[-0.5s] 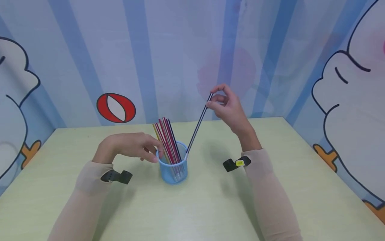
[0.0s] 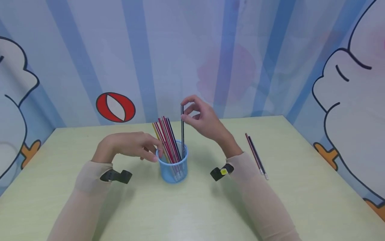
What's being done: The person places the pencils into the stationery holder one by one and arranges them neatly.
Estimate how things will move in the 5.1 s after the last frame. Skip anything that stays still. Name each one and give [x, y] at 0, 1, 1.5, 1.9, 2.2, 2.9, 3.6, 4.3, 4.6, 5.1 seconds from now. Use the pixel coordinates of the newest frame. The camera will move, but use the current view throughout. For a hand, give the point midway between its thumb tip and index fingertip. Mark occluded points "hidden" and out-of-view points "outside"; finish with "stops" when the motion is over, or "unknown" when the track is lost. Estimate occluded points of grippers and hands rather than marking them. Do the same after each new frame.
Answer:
dark blue striped pencil: [183, 137] [173, 144] stops
red striped pencil: [254, 154] [254, 154] [254, 154] [249, 152] [240, 150] [222, 143] [187, 152] [186, 165] [193, 157] [183, 114]
right hand: [182, 112] [215, 100] [235, 127] [235, 138] [225, 137] [209, 123] [204, 106] [177, 148] [181, 146] [181, 117]

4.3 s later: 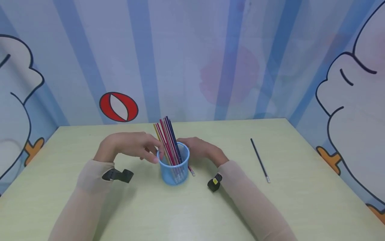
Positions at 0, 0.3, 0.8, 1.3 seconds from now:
red striped pencil: [188, 165] [195, 158] [186, 115] [177, 142]
right hand: [179, 148] [183, 146] [184, 118] [185, 128]

